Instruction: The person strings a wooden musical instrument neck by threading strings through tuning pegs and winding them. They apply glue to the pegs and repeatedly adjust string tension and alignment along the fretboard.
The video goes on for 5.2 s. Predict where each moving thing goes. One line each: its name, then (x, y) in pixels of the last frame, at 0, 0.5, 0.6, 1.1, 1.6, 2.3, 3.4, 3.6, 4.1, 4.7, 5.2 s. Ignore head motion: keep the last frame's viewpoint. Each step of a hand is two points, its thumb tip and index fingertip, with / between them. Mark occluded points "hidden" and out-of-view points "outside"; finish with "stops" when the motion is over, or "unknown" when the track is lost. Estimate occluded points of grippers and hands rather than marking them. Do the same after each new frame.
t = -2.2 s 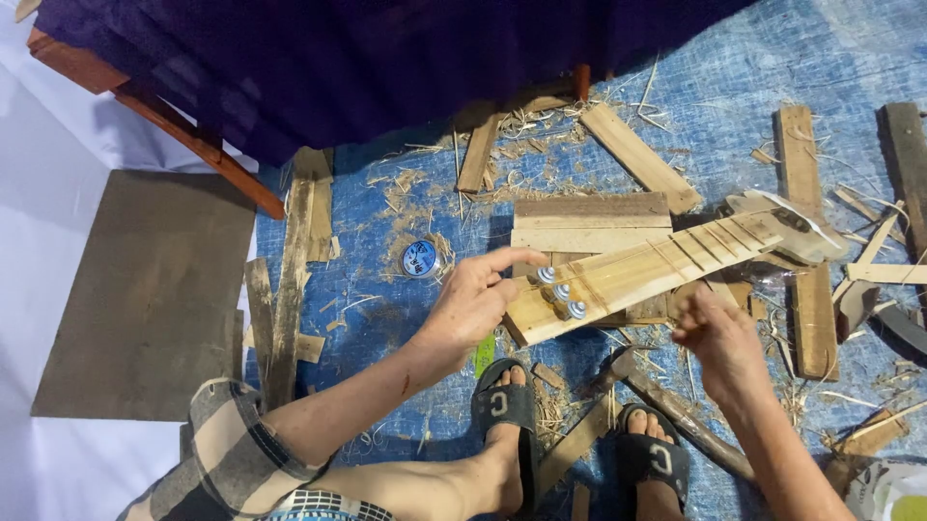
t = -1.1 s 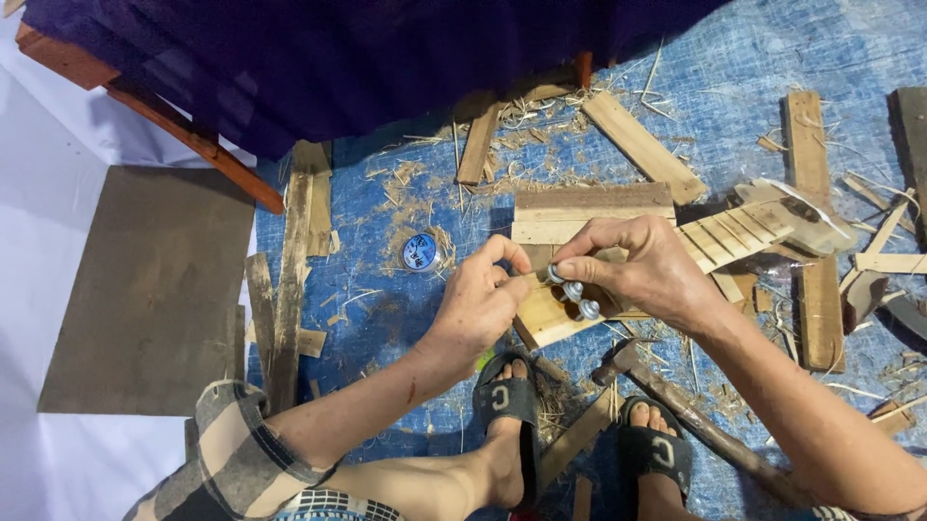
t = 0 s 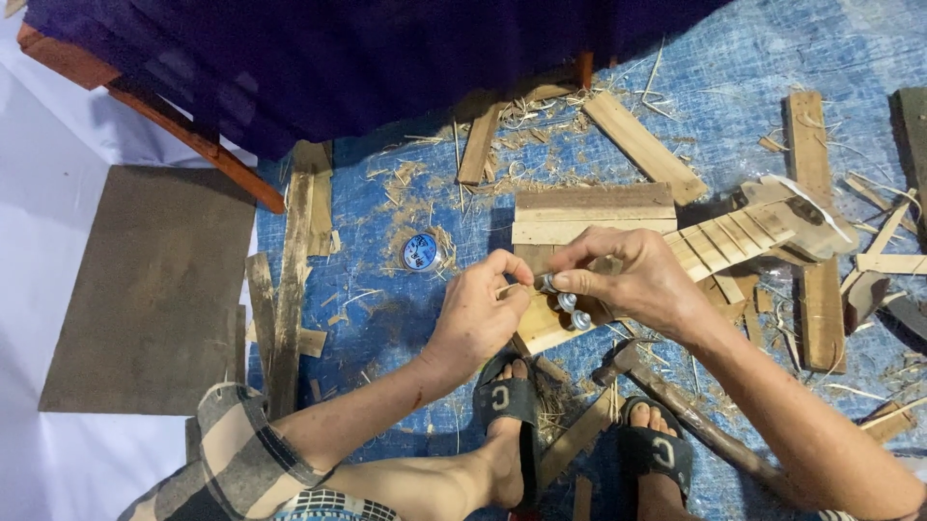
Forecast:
small wooden guitar: (692, 252) (683, 257) (696, 251) (688, 252) (684, 252) (664, 252) (632, 260) (630, 260) (629, 259) (632, 257) (624, 257)
left hand: (519, 294)/(530, 287) (514, 286)/(531, 282) (518, 285)/(532, 282) (514, 284)/(531, 282) (510, 287)/(517, 292) (490, 286)/(500, 297) (461, 288)/(458, 296) (460, 284)/(456, 296) (460, 286)/(456, 295) (459, 284)/(459, 292) (459, 278)/(458, 283)
right hand: (547, 293)/(547, 274) (634, 272)/(629, 266) (596, 279)/(594, 272) (557, 286)/(568, 278) (547, 284)/(555, 278) (751, 258)/(748, 250) (748, 218)/(742, 215) (759, 224)/(749, 219) (757, 228)/(748, 204) (725, 245)/(711, 221) (733, 252)/(717, 232)

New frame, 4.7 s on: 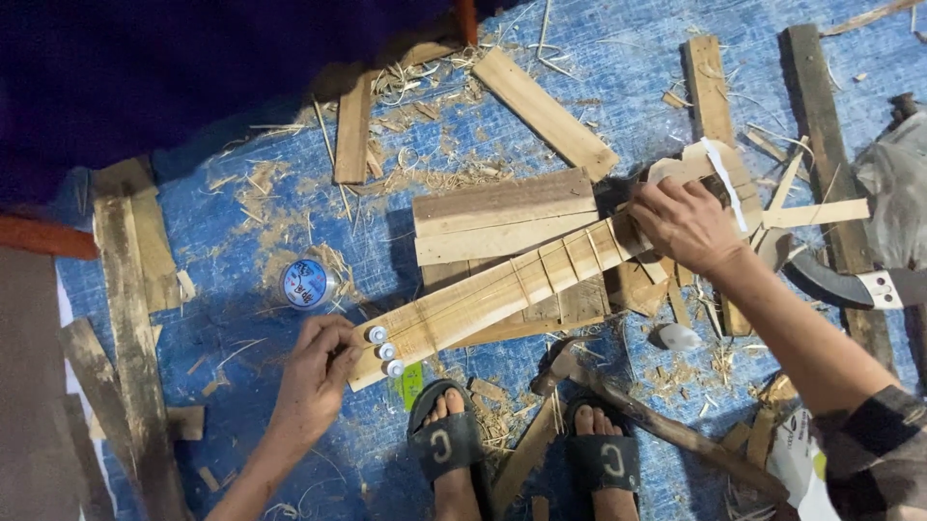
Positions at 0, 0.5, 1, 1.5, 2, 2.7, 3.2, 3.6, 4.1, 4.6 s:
small wooden guitar: (558, 266) (550, 269) (540, 268) (546, 264) (559, 263) (530, 270) (520, 274) (516, 277) (547, 262) (549, 277)
left hand: (355, 347)/(359, 352) (354, 343)/(353, 350) (349, 336)/(349, 336) (347, 332)/(352, 336) (339, 325)/(352, 341) (355, 333)/(355, 336) (355, 330)/(357, 334) (363, 332)/(357, 339) (359, 338)/(356, 340) (349, 360)/(352, 364)
right hand: (648, 228)/(631, 202) (656, 233)/(638, 213) (672, 227)/(661, 223) (678, 304)/(667, 290) (531, 314)/(528, 296) (393, 330)/(390, 315) (377, 326)/(377, 327) (374, 327)/(373, 327) (444, 335)/(431, 322) (704, 227)/(694, 209)

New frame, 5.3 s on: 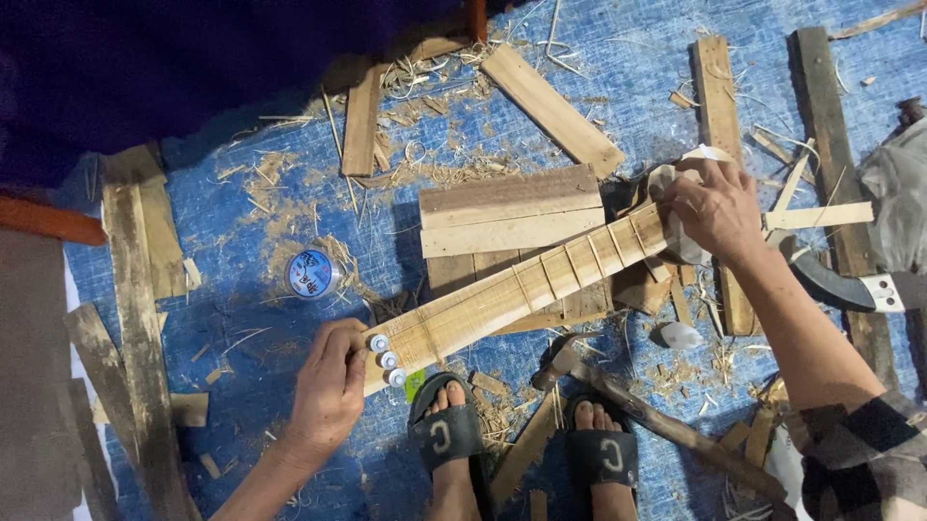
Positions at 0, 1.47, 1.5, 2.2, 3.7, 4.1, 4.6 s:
small wooden guitar: (562, 271) (595, 297) (597, 298) (664, 360) (708, 458) (687, 459) (684, 445)
white plastic glue bottle: (678, 336) (678, 336) (678, 336) (713, 351) (729, 469) (782, 520) (767, 518)
left hand: (355, 357)/(359, 352) (357, 361)/(362, 384) (356, 366)/(365, 386) (429, 399)/(439, 382) (492, 461)/(505, 459) stops
right hand: (673, 206)/(672, 193) (670, 339)/(684, 313) (669, 337)/(682, 314) (707, 346)/(725, 323) (716, 490)/(725, 395) outside/(746, 425) (734, 520)/(771, 439)

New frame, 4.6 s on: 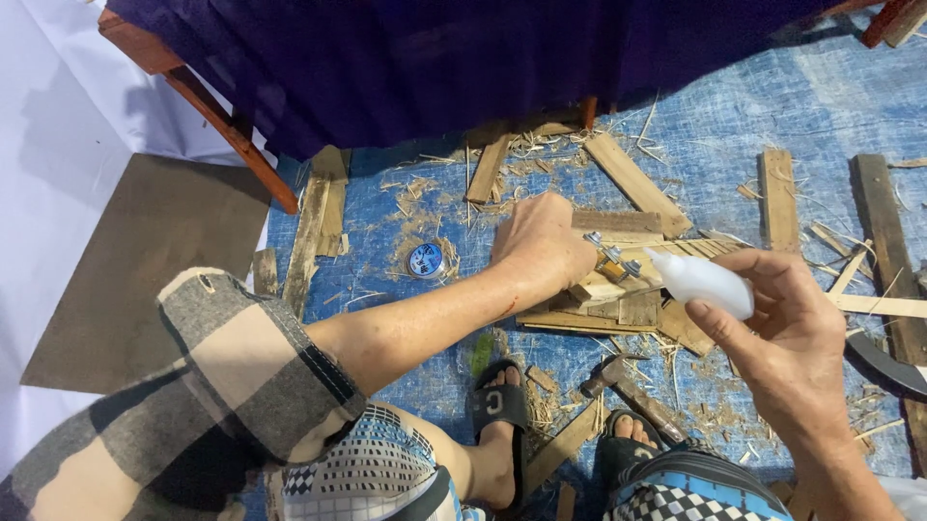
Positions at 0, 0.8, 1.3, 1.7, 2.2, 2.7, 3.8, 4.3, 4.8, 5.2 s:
small wooden guitar: (666, 252) (672, 256) (703, 278) (712, 293) (718, 303) (715, 303) (717, 303) (713, 303) stops
white plastic glue bottle: (704, 284) (699, 295) (730, 341) (728, 361) (745, 377) (732, 375) (714, 370) (717, 373) (713, 373) (702, 373)
left hand: (564, 260)/(569, 258) (581, 263)/(578, 259) (602, 294)/(600, 296) (602, 306)/(606, 318) (610, 316)/(614, 325) (609, 324)/(616, 339) (609, 325)/(613, 338) (608, 325)/(612, 340) (608, 329)/(610, 340) (603, 332)/(606, 346)
right hand: (693, 308)/(719, 269) (680, 310)/(712, 274) (710, 352)/(748, 319) (713, 374)/(769, 346) (729, 388)/(799, 367) (725, 377)/(773, 361) (710, 368)/(739, 350) (710, 368)/(739, 352) (699, 365)/(735, 352) (691, 365)/(721, 353)

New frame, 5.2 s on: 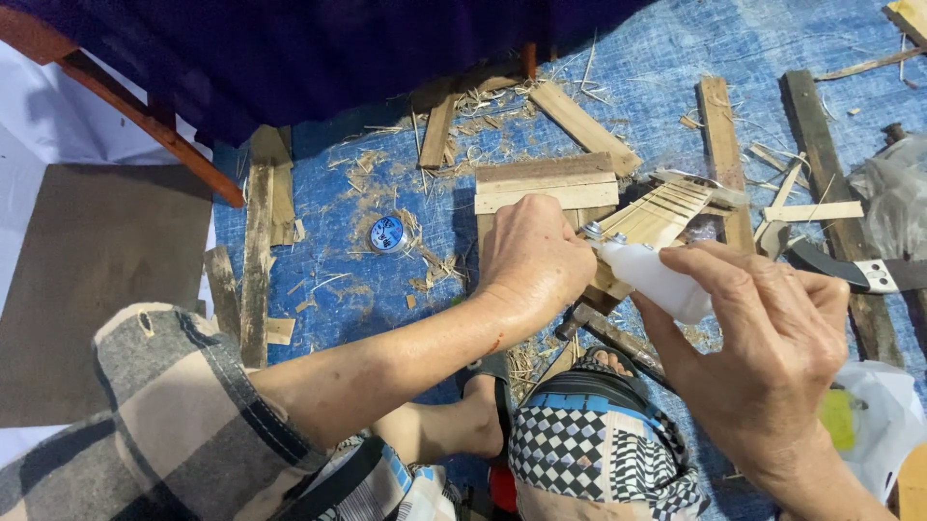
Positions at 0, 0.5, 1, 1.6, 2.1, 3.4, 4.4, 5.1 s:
small wooden guitar: (655, 214) (656, 216) (640, 207) (621, 198) (582, 194) (567, 206) (560, 198) (557, 193)
white plastic glue bottle: (655, 279) (708, 275) (729, 277) (719, 275) (729, 259) (683, 306) (672, 305) (672, 305)
left hand: (560, 261)/(563, 273) (541, 266)/(559, 280) (515, 265)/(531, 283) (488, 249)/(493, 258) (447, 229)/(453, 233) (417, 220)/(416, 224) (409, 211)/(413, 216) (411, 206)/(416, 210)
right hand: (645, 276)/(670, 257) (698, 292)/(758, 254) (734, 295)/(729, 267) (726, 293)/(721, 265) (746, 279)/(741, 255) (677, 314)/(687, 310) (713, 333)/(745, 326) (603, 216)/(605, 199)

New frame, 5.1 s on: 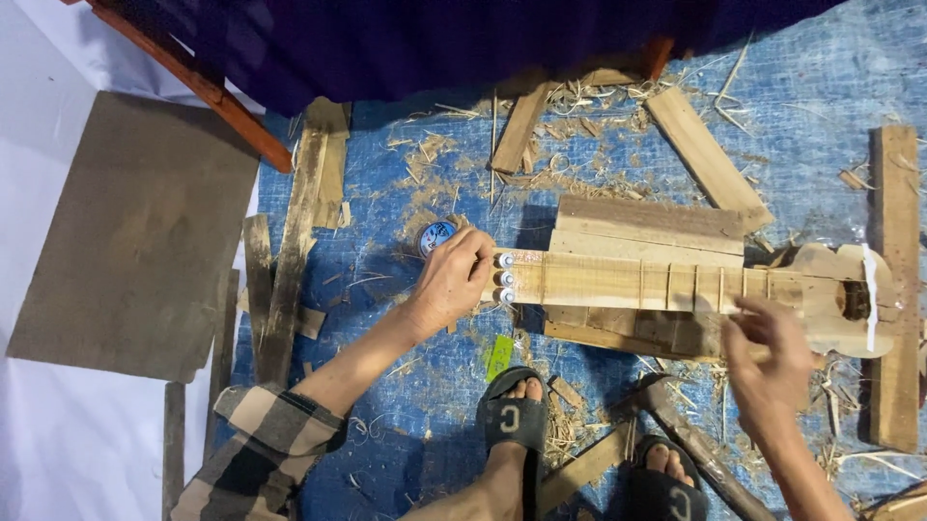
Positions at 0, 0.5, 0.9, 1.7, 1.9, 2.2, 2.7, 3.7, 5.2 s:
small wooden guitar: (678, 288) (677, 283) (670, 281) (668, 281) (665, 281) (664, 282) (665, 282) (676, 281) (721, 293)
left hand: (480, 253)/(485, 261) (489, 258)/(487, 256) (490, 257)/(487, 257) (483, 254)/(480, 256) (483, 256)/(481, 258) (484, 263)/(484, 261) (483, 262)/(481, 263) (482, 256)/(479, 257) (492, 294)/(492, 292)
right hand: (729, 322)/(737, 300) (573, 271)/(577, 258) (557, 265)/(566, 257) (556, 265)/(562, 262) (554, 269)/(560, 266) (552, 272)/(559, 266) (553, 270)/(560, 261) (568, 264)/(579, 246) (839, 315)/(807, 314)

